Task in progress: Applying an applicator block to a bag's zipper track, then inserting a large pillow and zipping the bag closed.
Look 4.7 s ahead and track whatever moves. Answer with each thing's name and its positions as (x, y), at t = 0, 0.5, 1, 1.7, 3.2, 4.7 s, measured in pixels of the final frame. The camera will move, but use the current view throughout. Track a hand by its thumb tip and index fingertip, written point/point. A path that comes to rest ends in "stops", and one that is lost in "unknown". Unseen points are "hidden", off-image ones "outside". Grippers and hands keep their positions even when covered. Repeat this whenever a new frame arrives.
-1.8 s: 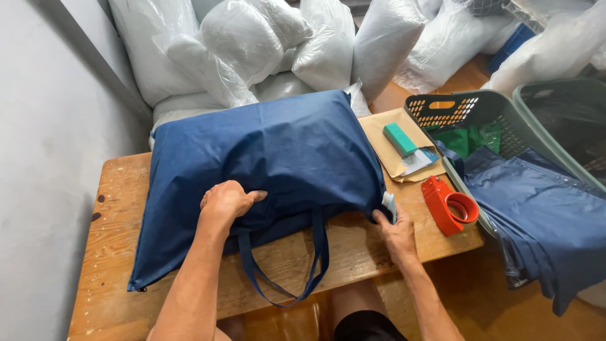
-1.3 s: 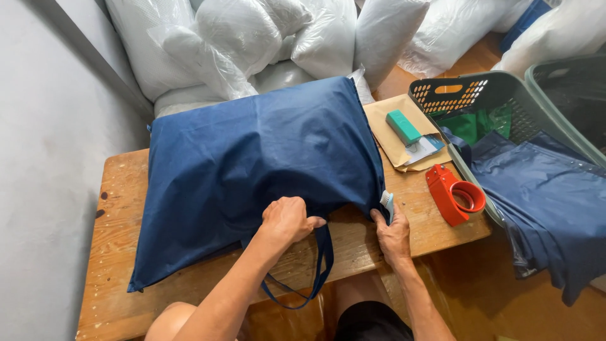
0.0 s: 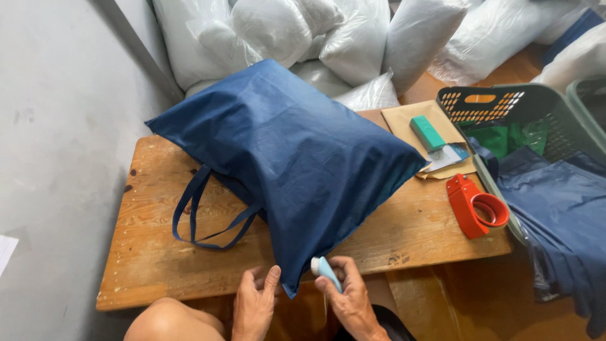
navy blue zippered bag with pillow inside: (289, 161) (286, 151) (284, 154) (285, 154) (281, 151) (293, 153)
small light blue brush: (327, 272) (290, 302) (313, 279) (301, 296) (321, 275) (321, 266)
left hand: (277, 268)/(264, 270) (287, 286)/(284, 283) (291, 285)/(287, 288) (287, 285)/(285, 285) (289, 284)/(286, 286) (312, 274)/(312, 270)
right hand: (318, 280)/(326, 263) (301, 312)/(292, 294) (321, 288)/(314, 271) (300, 304)/(296, 287) (324, 282)/(320, 264) (335, 275)/(324, 256)

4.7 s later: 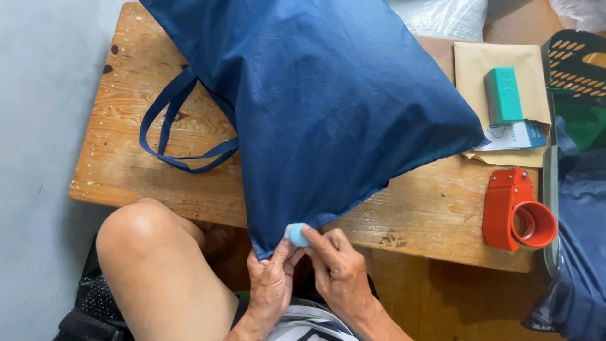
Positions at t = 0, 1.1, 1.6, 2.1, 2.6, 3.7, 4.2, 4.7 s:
navy blue zippered bag with pillow inside: (308, 81) (308, 78) (311, 78) (298, 77) (296, 78) (287, 93) stops
small light blue brush: (299, 235) (324, 223) (321, 229) (303, 225) (316, 220) (329, 222) (307, 228) (334, 219)
left hand: (289, 235)/(291, 228) (312, 230)/(318, 220) (303, 229)/(311, 226) (286, 219)/(295, 217) (283, 222)/(301, 224) (287, 216)/(303, 221) (293, 211)/(310, 215) (311, 207)/(329, 210)
right hand: (313, 247)/(305, 226) (337, 236)/(331, 215) (332, 239)/(325, 220) (314, 237)/(309, 216) (326, 232)/(321, 212) (332, 232)/(333, 212) (314, 241)/(311, 221) (340, 232)/(341, 215)

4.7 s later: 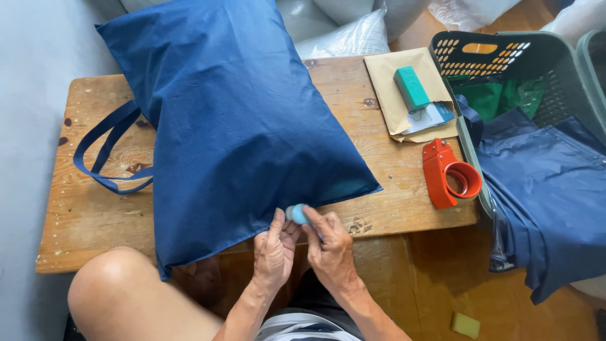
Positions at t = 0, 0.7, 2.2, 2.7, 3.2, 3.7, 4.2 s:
navy blue zippered bag with pillow inside: (230, 118) (226, 120) (232, 117) (230, 120) (232, 118) (229, 135) (263, 154)
small light blue brush: (299, 214) (314, 213) (354, 201) (386, 193) (394, 196) (398, 198) (390, 205)
left hand: (279, 210)/(296, 210) (298, 201)/(311, 213) (342, 188)/(365, 199) (349, 193)/(363, 187) (348, 194)/(366, 192) (259, 267)/(268, 277) (163, 185)/(133, 192)
right hand: (308, 224)/(304, 208) (321, 224)/(318, 205) (359, 214)/(360, 195) (387, 202)/(387, 187) (394, 207)/(400, 188) (386, 205)/(407, 185) (364, 222)/(383, 190)

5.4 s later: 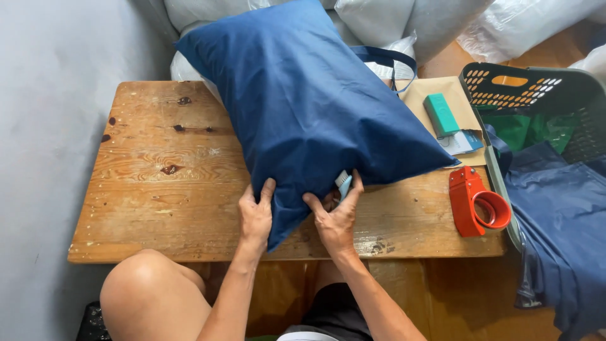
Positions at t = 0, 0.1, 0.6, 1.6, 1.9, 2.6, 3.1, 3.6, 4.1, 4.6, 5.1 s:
navy blue zippered bag with pillow inside: (308, 109) (304, 106) (303, 104) (298, 107) (298, 113) (301, 122) (298, 121) (295, 121) (293, 123) stops
small light blue brush: (344, 184) (341, 180) (288, 240) (279, 256) (293, 244) (302, 232) (315, 230) (293, 239) (291, 240) (309, 230) (328, 229)
left hand: (272, 175)/(273, 184) (268, 176)/(265, 179) (271, 253)/(264, 254) (271, 253)/(267, 254) (267, 253)/(258, 257) (275, 245)/(289, 247) (278, 236)/(290, 233) (279, 238)/(292, 234) (277, 229)/(293, 234) (286, 231)/(302, 226) (279, 231)/(298, 226)
right hand: (307, 195)/(356, 173) (305, 192)/(354, 167) (299, 251)/(293, 234) (290, 267)/(281, 249) (299, 253)/(293, 236) (309, 241)/(305, 225) (319, 239)/(316, 222) (300, 250)/(295, 232) (299, 251)/(295, 234) (315, 240)/(312, 222) (331, 238)/(330, 221)

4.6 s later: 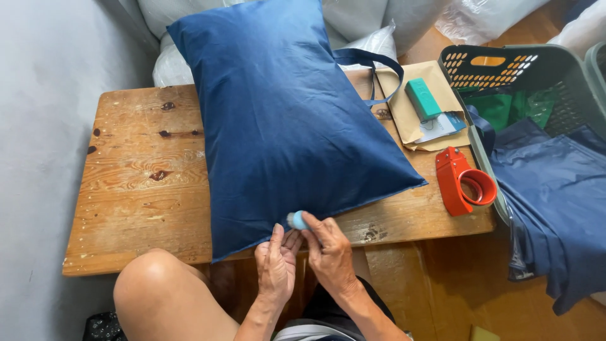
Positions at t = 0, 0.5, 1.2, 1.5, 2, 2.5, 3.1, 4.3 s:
small light blue brush: (299, 221) (318, 219) (310, 220) (321, 220) (309, 225) (329, 222) (368, 218) (388, 222)
left hand: (278, 224)/(294, 219) (271, 225)/(290, 219) (282, 219)/(301, 221) (296, 212)/(311, 216) (290, 217)/(310, 222) (310, 210)/(319, 221) (315, 212)/(328, 207) (364, 210)/(378, 216)
right hand: (306, 230)/(302, 213) (323, 227)/(320, 211) (317, 228)/(314, 213) (322, 228)/(321, 212) (310, 235)/(309, 218) (331, 231)/(331, 214) (367, 225)/(372, 210) (389, 232)/(395, 217)

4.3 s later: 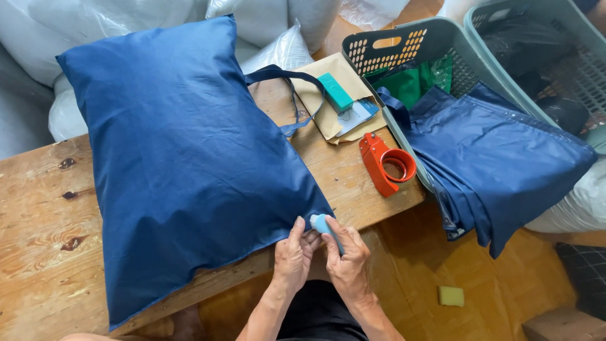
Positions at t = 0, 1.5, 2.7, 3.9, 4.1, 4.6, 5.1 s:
navy blue zippered bag with pillow inside: (180, 156) (189, 150) (100, 220) (174, 159) (180, 150) (173, 154) (168, 158)
small light blue brush: (323, 224) (317, 210) (177, 311) (316, 147) (302, 194) (208, 303) (218, 305)
left hand: (300, 218)/(316, 219) (176, 221)/(127, 197) (277, 319)/(288, 293) (145, 222)/(130, 221) (159, 281)/(166, 276) (179, 299)/(177, 306) (185, 313)/(179, 310)
right hand: (326, 234)/(327, 217) (297, 215)/(306, 216) (182, 315)/(169, 293) (294, 158)/(314, 150) (296, 209)/(307, 182) (221, 311)/(208, 290) (228, 314)/(217, 292)

